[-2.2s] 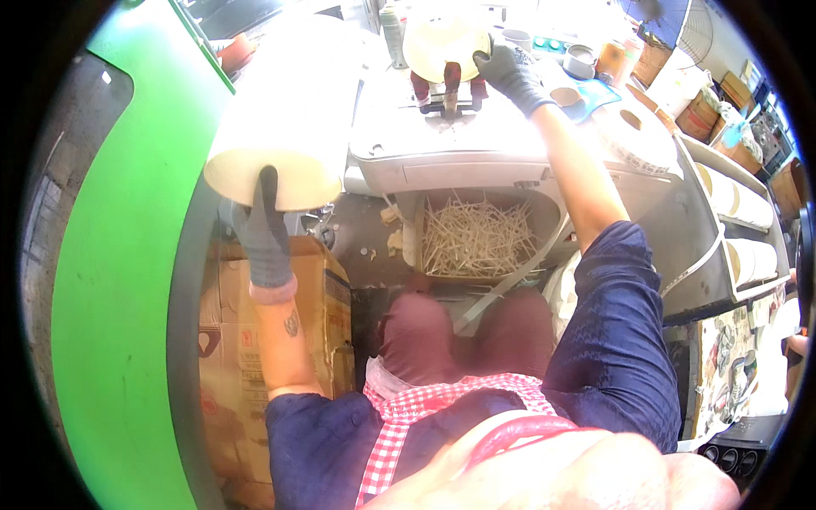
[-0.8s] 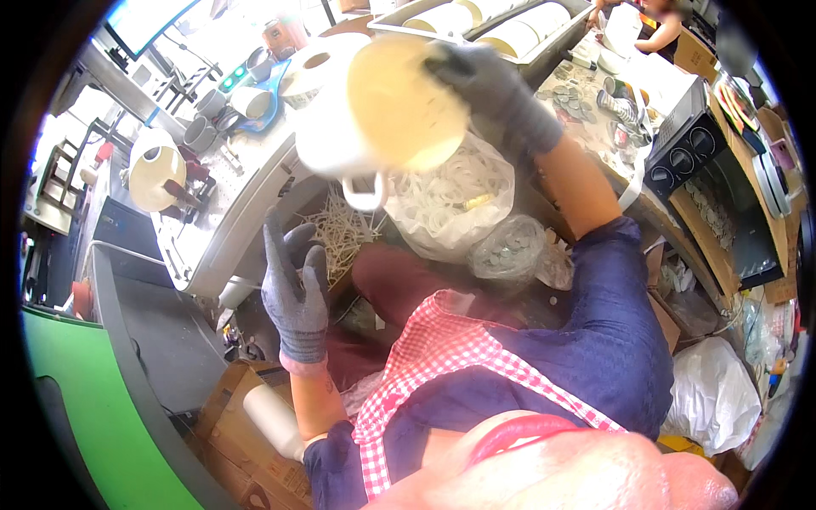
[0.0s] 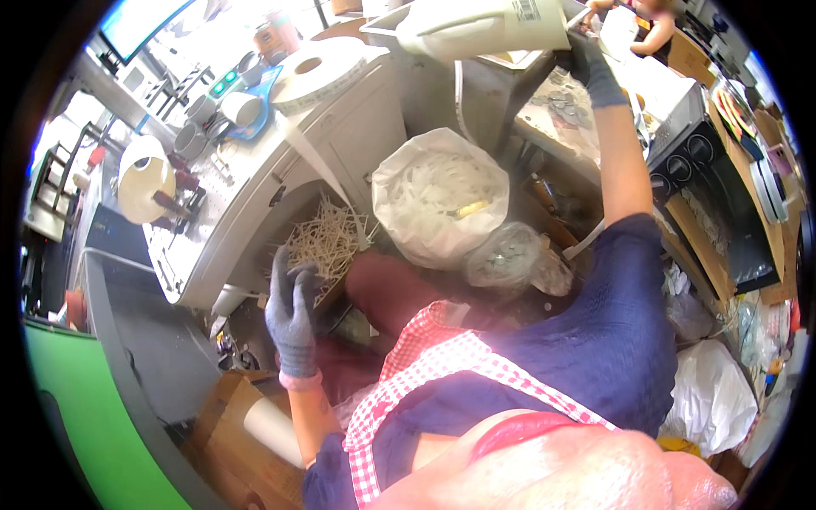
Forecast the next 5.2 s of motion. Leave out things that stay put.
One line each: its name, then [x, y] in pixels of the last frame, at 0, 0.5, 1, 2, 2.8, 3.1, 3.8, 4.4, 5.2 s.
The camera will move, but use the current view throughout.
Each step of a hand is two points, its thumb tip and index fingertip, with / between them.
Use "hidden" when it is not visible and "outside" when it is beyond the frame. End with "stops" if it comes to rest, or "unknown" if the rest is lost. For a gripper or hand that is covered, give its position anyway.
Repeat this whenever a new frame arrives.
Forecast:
cream plastic thermos jug shell: [485, 28] [525, 21] [529, 24] [475, 23] [461, 27] [472, 26] [557, 36] [513, 39] hidden
left hand: [297, 278]/[279, 251] [307, 267]/[293, 250] [335, 206]/[320, 185] [448, 69]/[447, 51] [451, 93]/[442, 67] [416, 139]/[408, 112] [377, 207]/[371, 191] [285, 287]/[272, 269] [354, 486]/[325, 506]
right hand: [552, 24]/[549, 30] outside/[587, 2] [585, 13]/[590, 15] [488, 8]/[488, 8] [471, 23]/[472, 22] [482, 25]/[482, 24] [594, 36]/[586, 29] [521, 36]/[523, 30] [371, 309]/[341, 311]

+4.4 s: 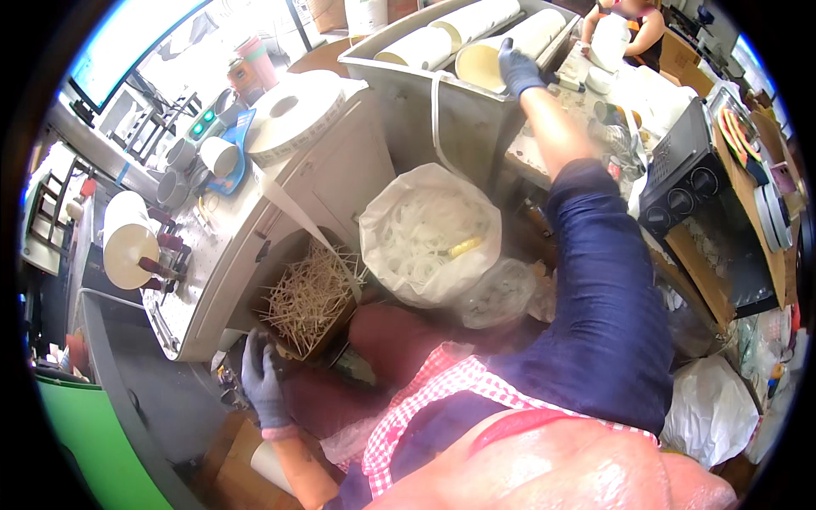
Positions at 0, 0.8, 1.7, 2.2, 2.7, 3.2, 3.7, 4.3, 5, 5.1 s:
cream plastic thermos jug shell: [497, 57] hidden [505, 87] stops
cream plastic thermos jug shell: [270, 464] [270, 464] [281, 390] [330, 339] [301, 376] [277, 307] [256, 335] [306, 360] stops
thin white plastic sprue stick: hidden [346, 487] [308, 468] [249, 430] [272, 422] hidden hidden hidden hidden hidden
white plastic ring: hidden hidden hidden hidden hidden hidden hidden [277, 382] [292, 374] [293, 373]
left hand: [268, 350]/[254, 331] outside [309, 502]/[268, 469] [315, 425]/[211, 376] [355, 424]/[260, 386] [294, 311]/[212, 287] [277, 345]/[195, 336] [333, 388]/[219, 385] [351, 400]/[227, 400] [353, 393]/[219, 399]
right hand: [506, 53]/[508, 46] [352, 383]/[323, 384] [302, 375]/[274, 333] [363, 342]/[339, 317] [347, 386]/[316, 405] [368, 268]/[344, 266] [431, 266]/[430, 258] [312, 377]/[276, 383] [324, 370]/[302, 372] [330, 366]/[317, 367]

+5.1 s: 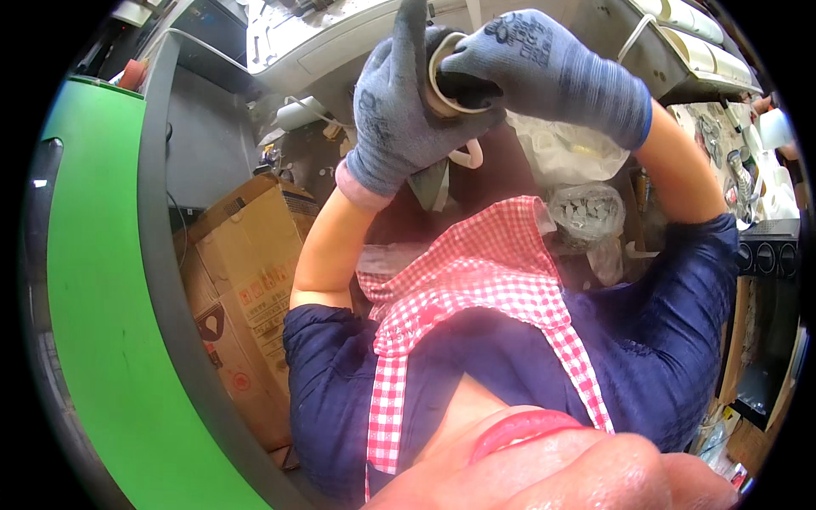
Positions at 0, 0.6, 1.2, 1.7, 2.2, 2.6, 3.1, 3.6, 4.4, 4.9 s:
cream plastic thermos jug shell: [453, 79] [464, 61] [440, 20] [551, 86] [568, 108] [544, 72] [526, 83] [510, 71] [522, 110] [515, 111]
white plastic ring: [439, 66] [447, 50] hidden hidden hidden hidden hidden hidden hidden hidden
small round grey badge: hidden hidden hidden hidden hidden hidden hidden hidden [609, 173] [587, 148]
left hand: [499, 109]/outside [506, 94]/outside [524, 94]/[529, 17] outside [506, 101]/[547, 107] [476, 83]/[497, 79] [463, 101]/[475, 88] [453, 112]/[460, 95] [485, 121]/[498, 107] [509, 125]/[510, 105]
right hand: [484, 81]/[471, 74] [484, 87]/[457, 55] [515, 95]/[509, 84] [615, 60]/[627, 29] [648, 107]/[638, 103] [570, 215]/[574, 208] [566, 210]/[567, 209] [594, 198]/[594, 196] [615, 177]/[612, 167] [596, 149]/[594, 132]

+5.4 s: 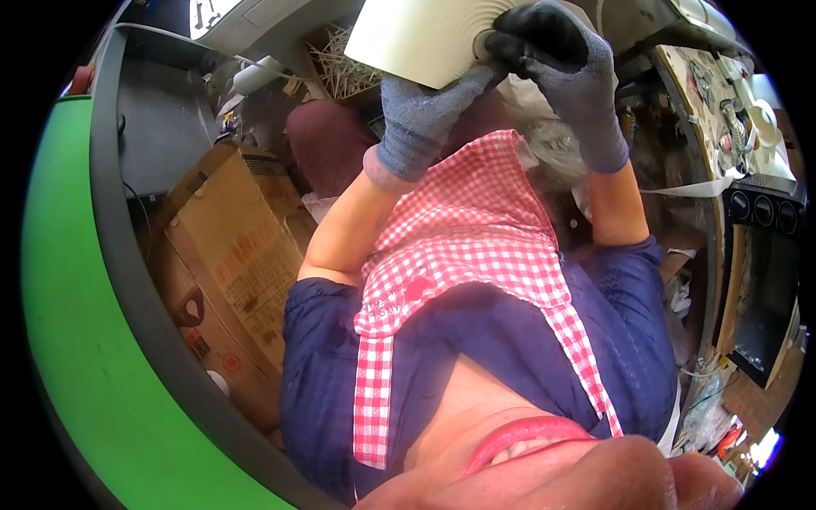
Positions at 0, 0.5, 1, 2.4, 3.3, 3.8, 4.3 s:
cream plastic thermos jug shell: [433, 32] [448, 31] [456, 52] [379, 36] [383, 32] [297, 0] outside
yellow-handled trimming knife: hidden hidden hidden [523, 43] [471, 68] hidden hidden
small round grey badge: [486, 45] [470, 43] [466, 65] [376, 52] [388, 60] hidden hidden
left hand: [491, 76]/[471, 38] [473, 57]/[470, 26] [464, 71]/[461, 44] [388, 72]/[369, 40] [399, 75]/[371, 42] [342, 53]/[307, 35] [244, 76]/[277, 25]
right hand: [492, 44]/[510, 34] [493, 49]/outside [484, 70]/outside [518, 58]/[504, 5] [479, 100]/[430, 47] [567, 16]/outside outside

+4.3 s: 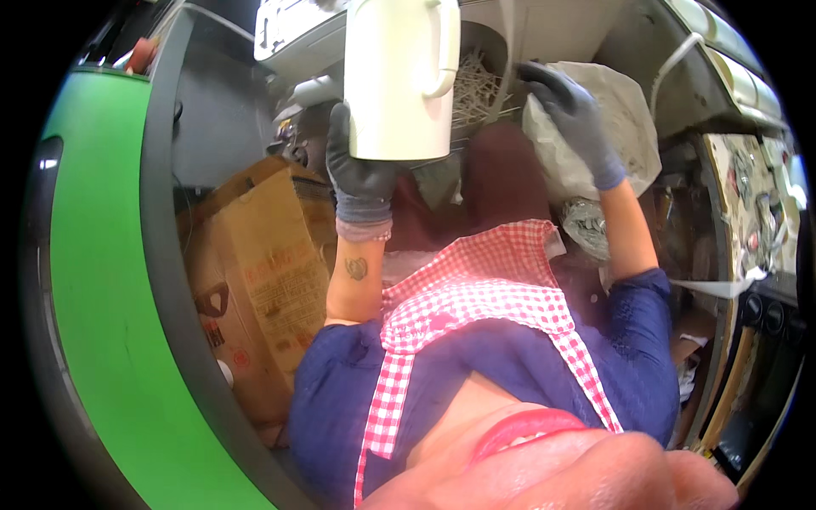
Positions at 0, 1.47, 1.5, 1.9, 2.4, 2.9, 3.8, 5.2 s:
cream plastic thermos jug shell: [398, 74] [405, 84] [405, 83] [427, 105] [449, 115] [454, 114] [445, 80] hidden
small barcode sticker: hidden [551, 112] [550, 112] [533, 171] [480, 149] [481, 154] hidden hidden
white label backing strip: [507, 51] [546, 57] [548, 58] [535, 23] stops
left hand: [323, 122]/[356, 88] [332, 118]/[365, 89] [332, 116]/[365, 88] [365, 108]/[385, 93] [380, 111]/[412, 94] [394, 112]/[424, 98] [415, 129]/[423, 102] [151, 12]/[145, 14]
right hand: [533, 93]/[526, 71] [559, 107]/[558, 88] [559, 107]/[559, 90] [544, 167]/[537, 130] [490, 144]/[496, 98] [488, 151]/[495, 104] [515, 69]/[523, 33] outside

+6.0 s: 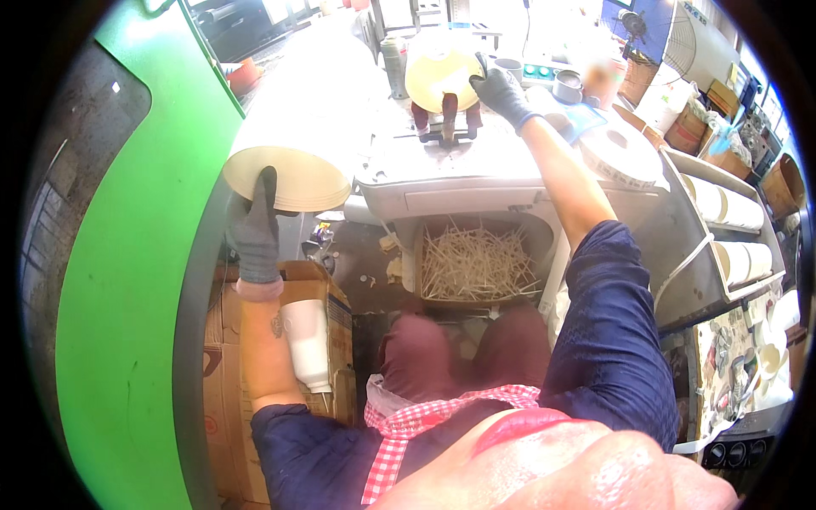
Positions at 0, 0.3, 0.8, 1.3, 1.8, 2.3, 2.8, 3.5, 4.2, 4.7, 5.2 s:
cream plastic thermos jug shell: [303, 127] [307, 127] [317, 142] [325, 142] [403, 169] [727, 210] [743, 247] [727, 259] [722, 255] hidden hidden
cream plastic thermos jug shell: [444, 70] [446, 72] [453, 67] [444, 80] [436, 81] [429, 83] [429, 83] [429, 83] [429, 83] hidden hidden
left hand: [269, 172]/[266, 170] [271, 173]/[271, 169] [275, 184]/[274, 179] [281, 190]/[284, 189] [325, 217]/[311, 180] [507, 254]/[518, 211] [514, 260]/[516, 235] [474, 273]/[473, 254] [375, 297]/[373, 278] [281, 385]/[262, 372] [322, 374]/[296, 365]
right hand: [471, 78]/[477, 56] [471, 71]/[477, 62] [486, 62]/[493, 72] [474, 79]/[480, 79] [423, 222]/[426, 132] [763, 216]/[761, 222] [779, 257]/[778, 259] [720, 256]/[726, 253] [672, 234]/[685, 254] [665, 258]/[665, 254] [593, 243]/[588, 227]

